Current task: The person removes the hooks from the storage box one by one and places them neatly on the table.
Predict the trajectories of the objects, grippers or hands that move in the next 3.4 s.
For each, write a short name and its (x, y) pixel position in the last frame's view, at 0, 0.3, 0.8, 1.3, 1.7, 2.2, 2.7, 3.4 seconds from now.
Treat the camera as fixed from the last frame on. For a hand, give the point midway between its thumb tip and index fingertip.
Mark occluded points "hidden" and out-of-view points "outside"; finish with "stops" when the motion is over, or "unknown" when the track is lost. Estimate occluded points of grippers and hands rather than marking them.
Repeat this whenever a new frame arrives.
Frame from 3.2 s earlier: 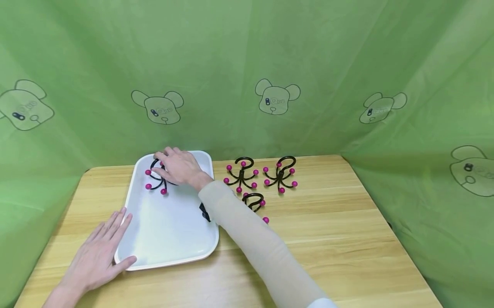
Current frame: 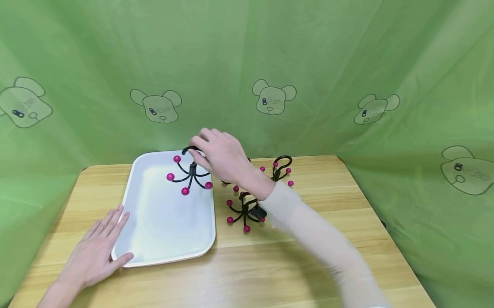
black hook with pink ball tips: (191, 170) (208, 169) (231, 167) (254, 169) (274, 174) (281, 183) (283, 195) (285, 208)
right hand: (204, 149) (220, 147) (247, 145) (272, 149) (292, 155) (302, 166) (301, 183) (303, 194)

